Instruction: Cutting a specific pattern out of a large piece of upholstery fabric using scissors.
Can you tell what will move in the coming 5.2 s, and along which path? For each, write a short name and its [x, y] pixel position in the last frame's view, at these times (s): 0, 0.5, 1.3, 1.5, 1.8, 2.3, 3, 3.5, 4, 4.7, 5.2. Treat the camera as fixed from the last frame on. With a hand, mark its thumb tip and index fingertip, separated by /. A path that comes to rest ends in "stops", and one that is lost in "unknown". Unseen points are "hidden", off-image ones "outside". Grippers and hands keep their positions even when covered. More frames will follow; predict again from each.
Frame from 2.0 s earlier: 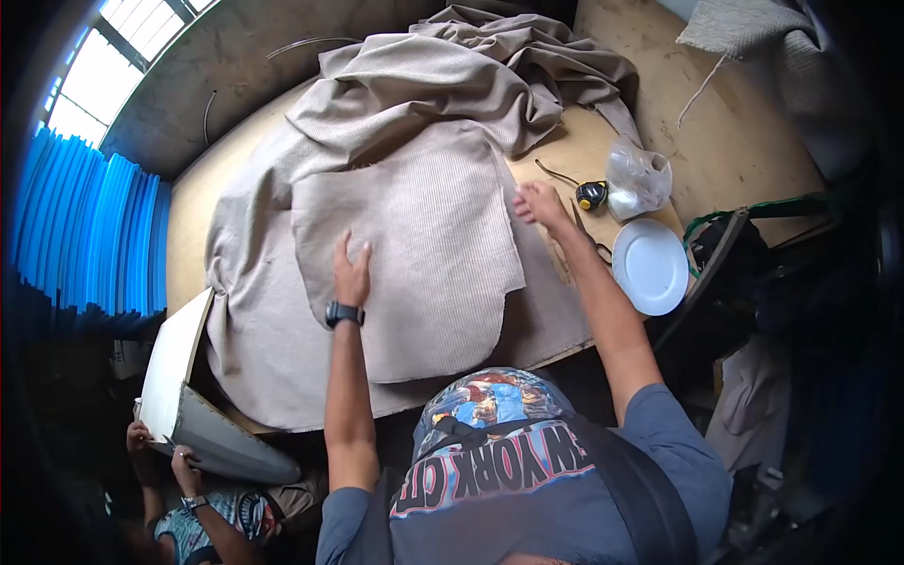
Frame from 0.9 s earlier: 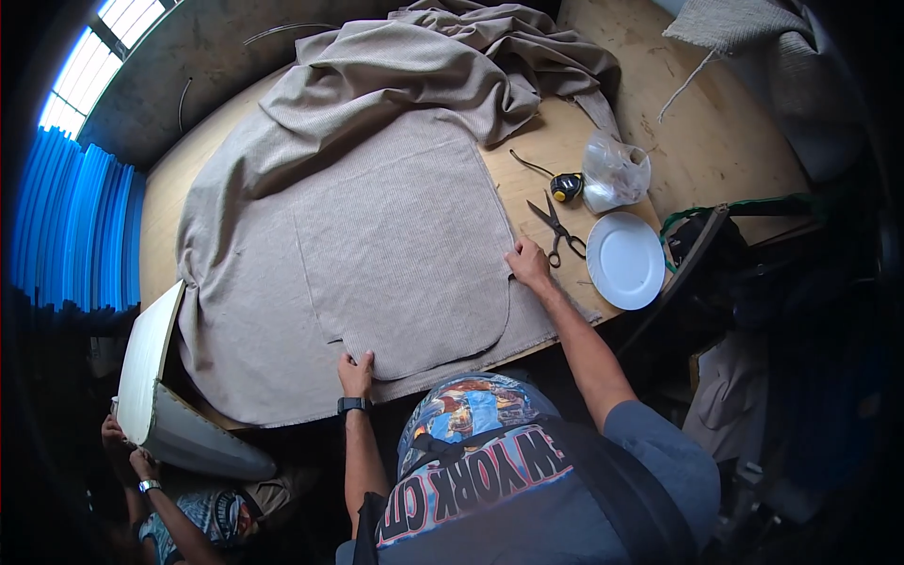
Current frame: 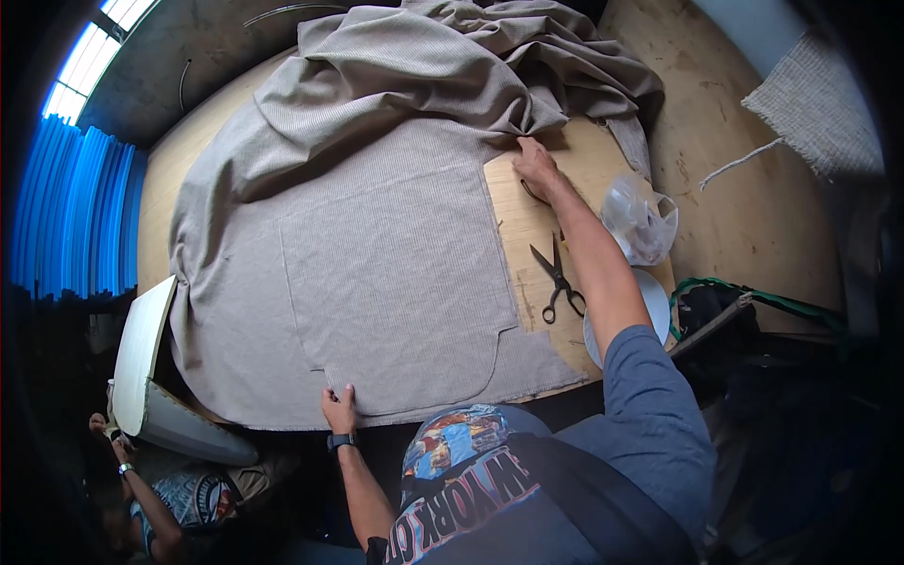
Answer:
right hand: [517, 155]/[518, 140] [504, 227]/[506, 222] [523, 274]/[528, 267] [526, 293]/[529, 290] [503, 302]/[515, 290] [504, 299]/[512, 293] [511, 301]/[516, 299] [510, 305]/[520, 293] stops

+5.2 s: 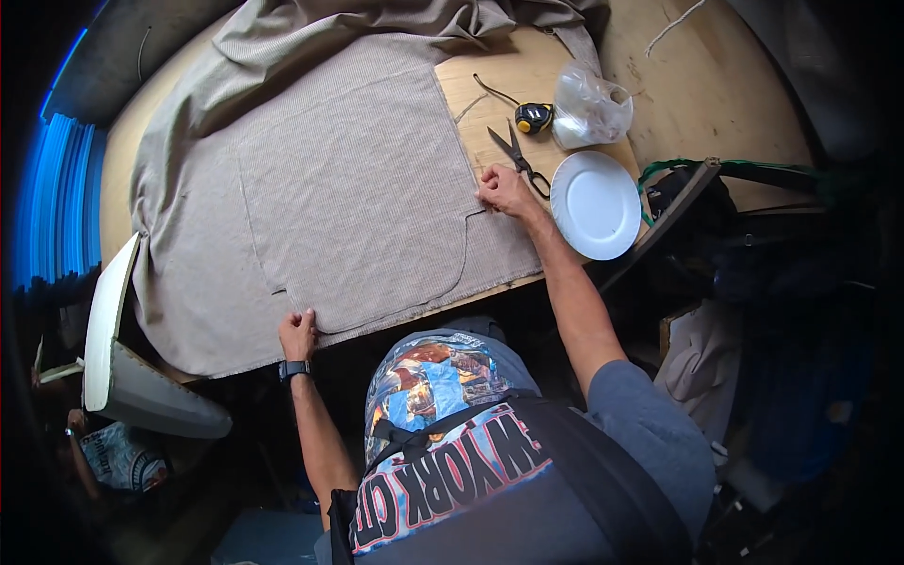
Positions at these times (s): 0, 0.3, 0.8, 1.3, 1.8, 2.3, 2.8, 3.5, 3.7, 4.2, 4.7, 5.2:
left hand: [309, 309]/[308, 323] [310, 312]/[306, 323] [309, 314]/[304, 325] [309, 311]/[304, 323] [316, 311]/[311, 320] [340, 312]/[334, 300] [390, 296]/[378, 269] [374, 267]/[355, 239] [373, 271]/[354, 244] [376, 271]/[357, 245] [366, 203]/[342, 182] [311, 248]/[283, 234]
right hand: [478, 194]/[484, 186] [478, 195]/[486, 187] [480, 197]/[485, 189] [480, 198]/[485, 189] [482, 194]/[488, 185] [444, 242]/[440, 229] [420, 251]/[415, 218] [377, 164]/[380, 133] [386, 113]/[397, 85] [386, 112]/[400, 83] [393, 142]/[395, 111] [299, 199]/[284, 177]

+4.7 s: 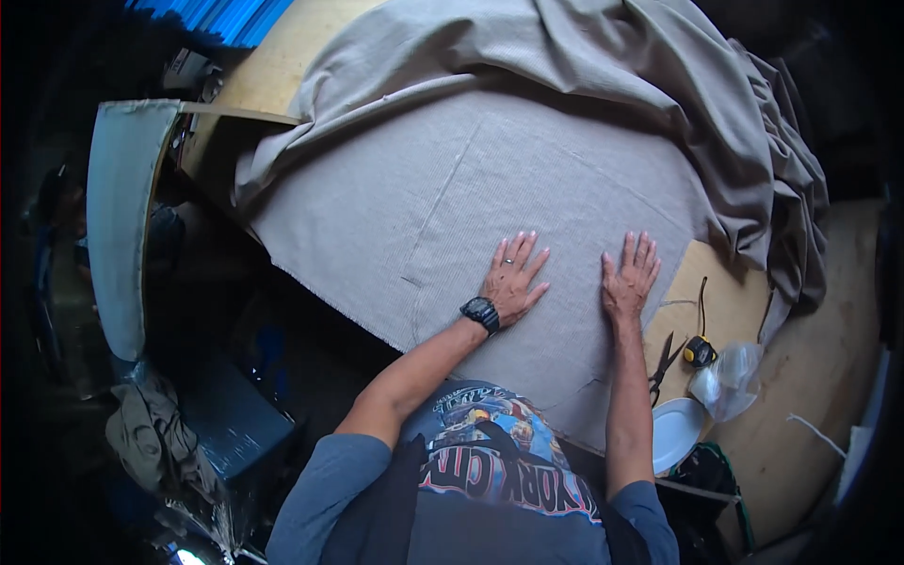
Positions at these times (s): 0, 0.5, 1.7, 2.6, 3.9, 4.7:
thin fabric scrap strip: [678, 302] [678, 302] [678, 302] [678, 302] [678, 302] [734, 262]
left hand: [546, 287]/[545, 250] [469, 267]/[456, 229] [481, 291]/[478, 258] [440, 323]/[444, 303] [507, 358]/[511, 347] [508, 362]/[512, 351]
right hand: [608, 257]/[633, 235] [498, 221]/[503, 186] [518, 336]/[543, 307] [526, 365]/[546, 341] [571, 346]/[583, 330] [720, 276]/[724, 266]

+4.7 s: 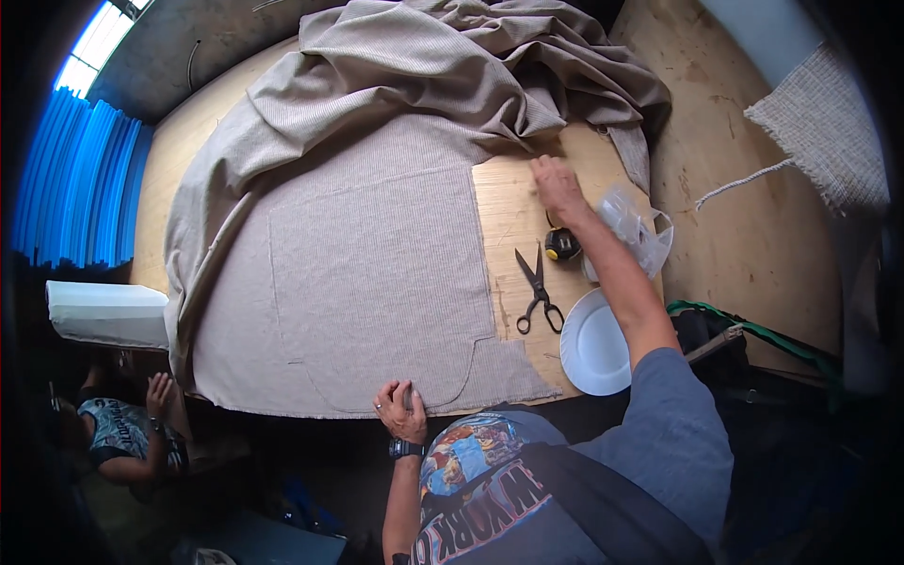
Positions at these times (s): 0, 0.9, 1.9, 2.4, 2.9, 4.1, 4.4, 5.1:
thin fabric scrap strip: [537, 158] [517, 183] stops
left hand: [415, 395]/[408, 384] [387, 343]/[357, 329] [485, 485]/[478, 484] [385, 467]/[378, 461] [433, 392]/[423, 372] [452, 390]/[437, 366] [415, 371]/[393, 350] [367, 380]/[330, 371]
right hand: [540, 181]/[534, 170] [439, 209]/[435, 179] [531, 269]/[532, 263] [532, 324]/[544, 304] [483, 359]/[486, 329] [446, 234]/[443, 202] [445, 317]/[435, 286] [397, 314]/[379, 293]

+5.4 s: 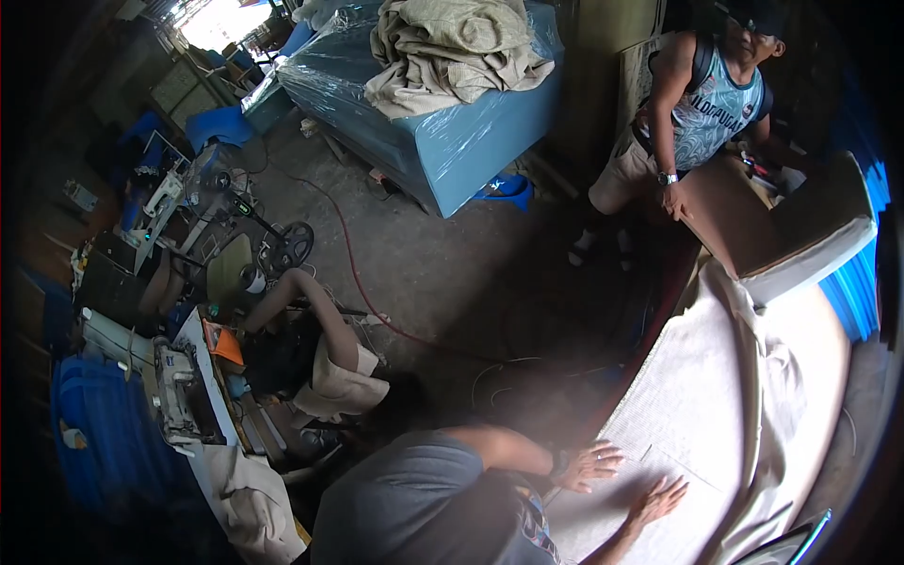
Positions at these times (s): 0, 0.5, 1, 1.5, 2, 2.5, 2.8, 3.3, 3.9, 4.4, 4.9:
left hand: [586, 494]/[617, 473] [585, 492]/[617, 474] [584, 483]/[614, 467] [587, 470]/[614, 458] [523, 520]/[545, 526] [522, 523]/[536, 529] [530, 522]/[546, 525] [525, 563]/outside unknown
right hand: [662, 479]/[682, 479] [638, 501]/[656, 502] outside outside outside outside outside outside outside outside outside

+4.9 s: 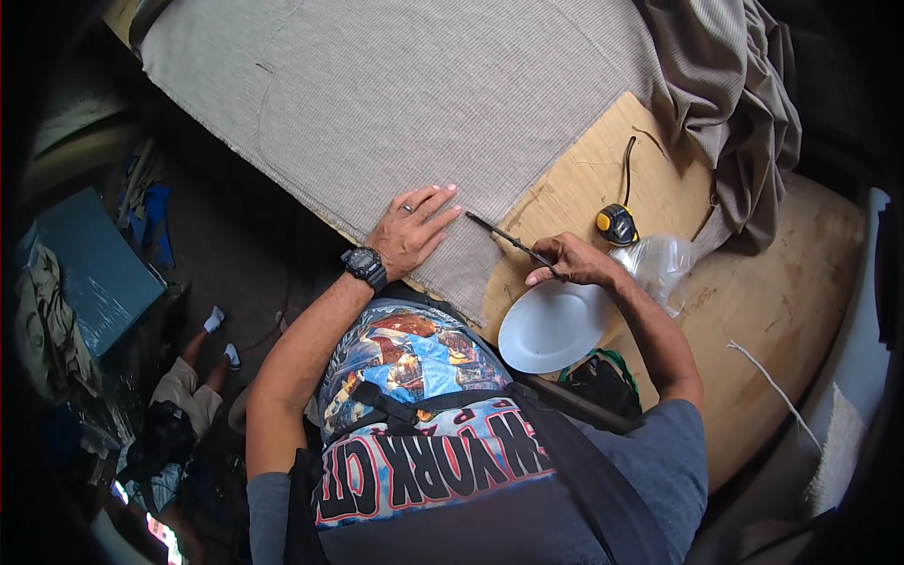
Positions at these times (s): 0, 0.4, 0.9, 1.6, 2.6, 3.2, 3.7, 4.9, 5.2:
black metal scissors: [514, 242] [515, 245] [526, 230] [518, 225] [512, 206] [512, 203] [505, 203] [493, 212] [482, 214]
large beige upholstery fabric: [226, 56] [226, 56] [228, 71] [238, 67] [238, 77] [230, 77] [222, 79] [216, 103] [213, 113]
left hand: [440, 235]/[458, 209] [440, 235]/[456, 210] [468, 270]/[471, 255] [461, 267]/[467, 262] [456, 280]/[473, 271] [455, 278]/[476, 269] [455, 278]/[476, 270] [452, 295]/[461, 281] [441, 294]/[444, 287]
right hand: [529, 285]/[550, 268] [530, 289]/[548, 279] [552, 269]/[565, 255] [551, 265]/[567, 241] [557, 226]/[545, 198] [555, 219]/[551, 192] [551, 228]/[545, 195] [542, 237]/[532, 199] [534, 237]/[525, 199]

